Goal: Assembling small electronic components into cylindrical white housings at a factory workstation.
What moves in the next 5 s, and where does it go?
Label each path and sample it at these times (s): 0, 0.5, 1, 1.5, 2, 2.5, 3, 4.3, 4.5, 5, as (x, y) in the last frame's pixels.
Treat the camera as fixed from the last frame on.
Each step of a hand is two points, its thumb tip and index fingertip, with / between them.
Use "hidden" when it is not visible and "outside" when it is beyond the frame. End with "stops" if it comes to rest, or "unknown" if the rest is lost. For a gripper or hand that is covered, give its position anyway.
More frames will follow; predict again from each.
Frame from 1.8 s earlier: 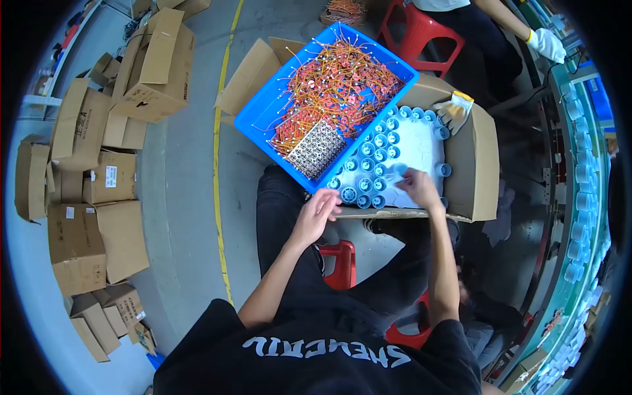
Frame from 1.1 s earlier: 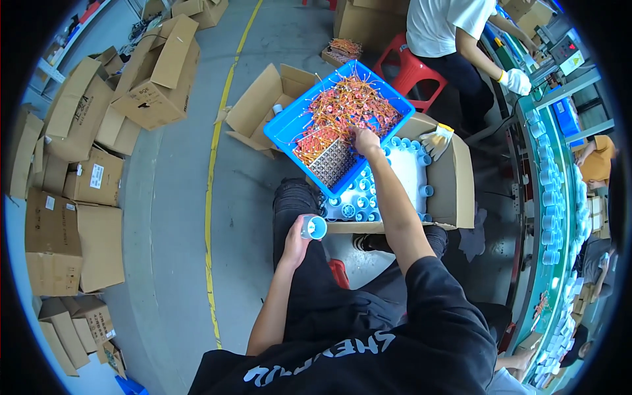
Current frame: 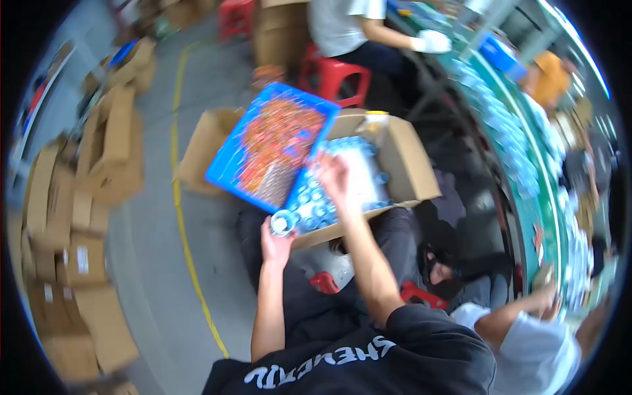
pale blue-white cylindrical housing: (282, 222) (327, 276) (330, 261) (336, 232) (327, 230) (301, 213) (309, 215) (323, 212) (310, 220) (317, 219)
small round component with orange wires: (312, 162) (345, 262) (350, 240) (371, 218) (375, 205) (371, 232) (352, 235) (327, 222) hidden hidden
left hand: (266, 218)/(283, 217) (334, 251)/(340, 261) (340, 244)/(340, 249) (333, 206)/(343, 210) (317, 200)/(329, 203) (274, 200)/(297, 192) (278, 204)/(305, 190) (309, 202)/(318, 198) (301, 209)/(309, 209) (308, 206)/(311, 212)
right hand: (339, 157)/(334, 157) (352, 252)/(353, 265) (356, 236)/(354, 245) (384, 229)/(381, 217) (378, 215)/(383, 196) (367, 241)/(375, 224) (352, 242)/(356, 230) (327, 216)/(340, 195) (312, 226)/(320, 201) (317, 223)/(325, 204)

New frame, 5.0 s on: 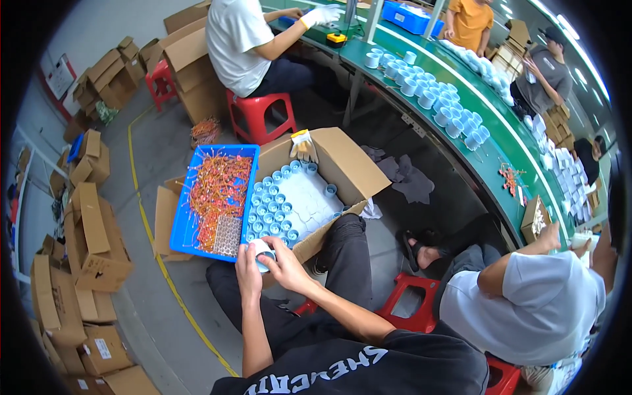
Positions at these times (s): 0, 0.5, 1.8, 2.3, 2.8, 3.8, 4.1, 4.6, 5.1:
pale blue-white cylindrical housing: (262, 255) (278, 268) (285, 276) (297, 271) (293, 265) (457, 137) (458, 128) hidden hidden
left hand: (250, 246)/(257, 250) (270, 261)/(274, 264) (265, 261)/(268, 261) (277, 254)/(280, 253) (286, 266)/(283, 257) (255, 299)/(258, 297) (250, 298)/(253, 296) (230, 300)/(208, 298) (215, 320)/(214, 315)
right hand: (260, 259)/(264, 240) (275, 276)/(281, 255) (294, 281)/(283, 260) (299, 279)/(293, 250) (292, 268)/(297, 252) (452, 140)/(465, 131) (453, 130)/(468, 125) (371, 205)/(372, 206) (326, 225)/(334, 228)

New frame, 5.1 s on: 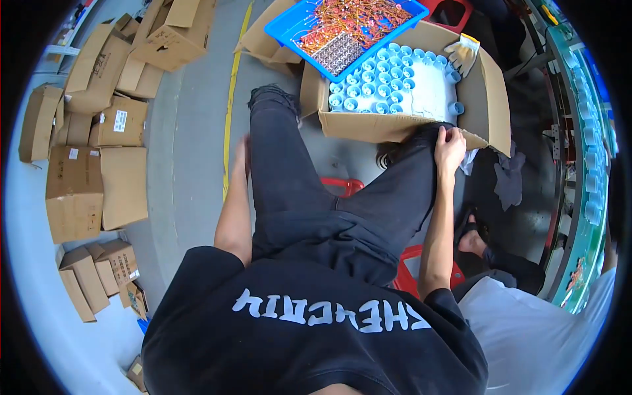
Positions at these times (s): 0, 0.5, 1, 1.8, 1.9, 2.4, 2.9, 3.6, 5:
pale blue-white cylindrical housing: hidden hidden hidden hidden hidden hidden (378, 102) (342, 116) (355, 125)
left hand: (253, 132)/(255, 129) (272, 134)/(276, 131) (269, 122)/(269, 123) (355, 173)/(356, 173) (355, 178)/(353, 177) (365, 116)/(367, 113) (378, 109)/(376, 99) (329, 101)/(350, 104) (366, 108)/(371, 108)
right hand: (441, 126)/(446, 136) (447, 134)/(453, 144) (426, 192)/(426, 193) (395, 168)/(390, 167) (405, 173)/(400, 173) (395, 173)/(391, 175) (407, 161)/(404, 162) (341, 110)/(341, 96) (409, 107)/(407, 103)

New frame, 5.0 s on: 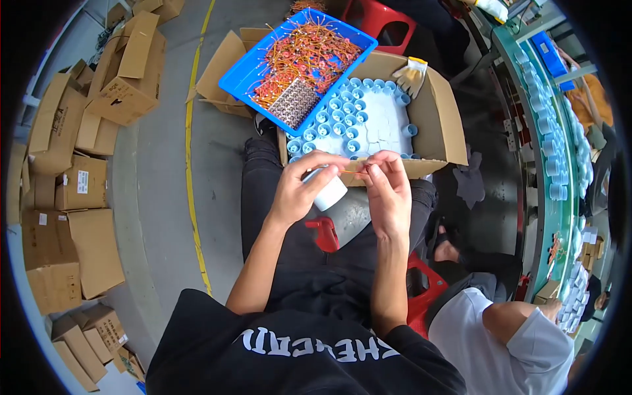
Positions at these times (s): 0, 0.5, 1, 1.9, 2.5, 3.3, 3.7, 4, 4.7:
pale blue-white cylindrical housing: (327, 190) (312, 196) (292, 165) (307, 159) (314, 160) (310, 172) (306, 184) (307, 186) (305, 181)
small round component with orange wires: (363, 174) (363, 175) (376, 194) (319, 166) (316, 167) (310, 175) (305, 184) stops
left hand: (336, 172)/(340, 169) (318, 170)/(321, 180) (271, 145)/(293, 140) (279, 145)/(310, 136) (282, 140)/(316, 140) (290, 157)/(304, 166) (285, 164)/(301, 174) (283, 161)/(301, 170) (282, 163)/(293, 175)
right hand: (377, 166)/(374, 162) (371, 172)/(370, 165) (367, 202)/(377, 179) (315, 172)/(326, 158) (324, 169)/(342, 148) (308, 175)/(318, 156) (302, 197)/(315, 169) (307, 202)/(322, 172) (305, 191)/(314, 178)

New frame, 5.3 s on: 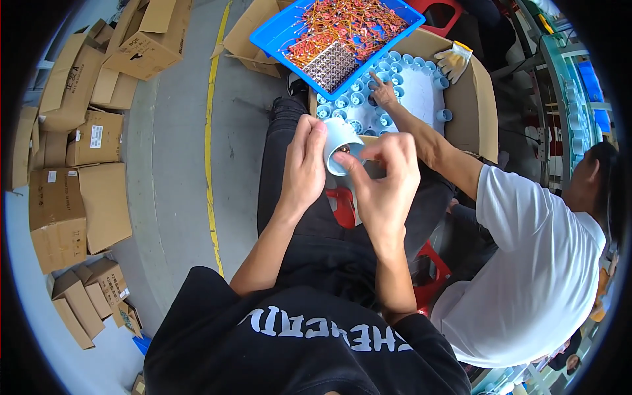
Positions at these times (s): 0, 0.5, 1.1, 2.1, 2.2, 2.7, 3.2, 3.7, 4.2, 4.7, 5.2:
pale blue-white cylindrical housing: (341, 146) (340, 145) (340, 146) (346, 158) (361, 153) (369, 165) (573, 140) (571, 126) (571, 123) hidden hidden
small round component with orange wires: (343, 151) (339, 156) hidden hidden hidden (370, 165) hidden hidden hidden hidden hidden
left hand: (317, 122)/(323, 137) (322, 121)/(327, 128) (314, 127)/(332, 133) (347, 141)/(346, 137) (354, 143)/(358, 137) (364, 159)/(362, 144) (310, 158)/(310, 151) (303, 155)/(304, 155) (306, 156)/(307, 159) (322, 154)/(322, 156) (312, 153)/(317, 154)
right hand: (347, 156)/(365, 137) (332, 154)/(349, 124) (330, 153)/(346, 123) (345, 168)/(366, 142) (351, 162)/(372, 142) (359, 181)/(385, 157) (570, 135)/(578, 147) (567, 121)/(578, 134) (567, 120)/(578, 127) (502, 104)/(506, 104) (394, 118)/(399, 117)

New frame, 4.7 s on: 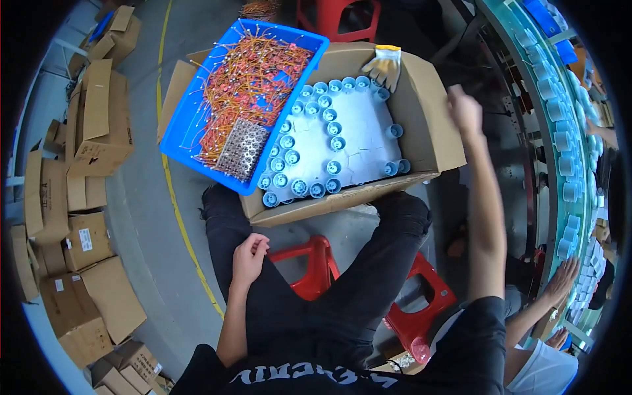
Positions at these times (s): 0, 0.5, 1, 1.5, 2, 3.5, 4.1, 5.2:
pale blue-white cylindrical housing: (338, 143) (334, 146) (247, 222) (239, 235) (244, 235) (258, 320) (193, 339) (207, 257)
small round component with orange wires: hidden hidden hidden hidden (267, 98) (276, 257) (308, 353) (242, 319)
left hand: (264, 241)/(266, 241) (252, 246)/(257, 245) (243, 214)/(260, 210) (237, 215)/(252, 211) (243, 210)/(258, 207) (268, 261)/(280, 256) (178, 274)/(195, 278) (178, 242)/(195, 225)
right hand: (450, 98)/(454, 96) (339, 152)/(345, 149) (281, 227)/(281, 219) (280, 105)/(286, 102) (265, 102)/(272, 98) (288, 272)/(283, 256) (311, 354)/(309, 357) (239, 322)/(247, 322)

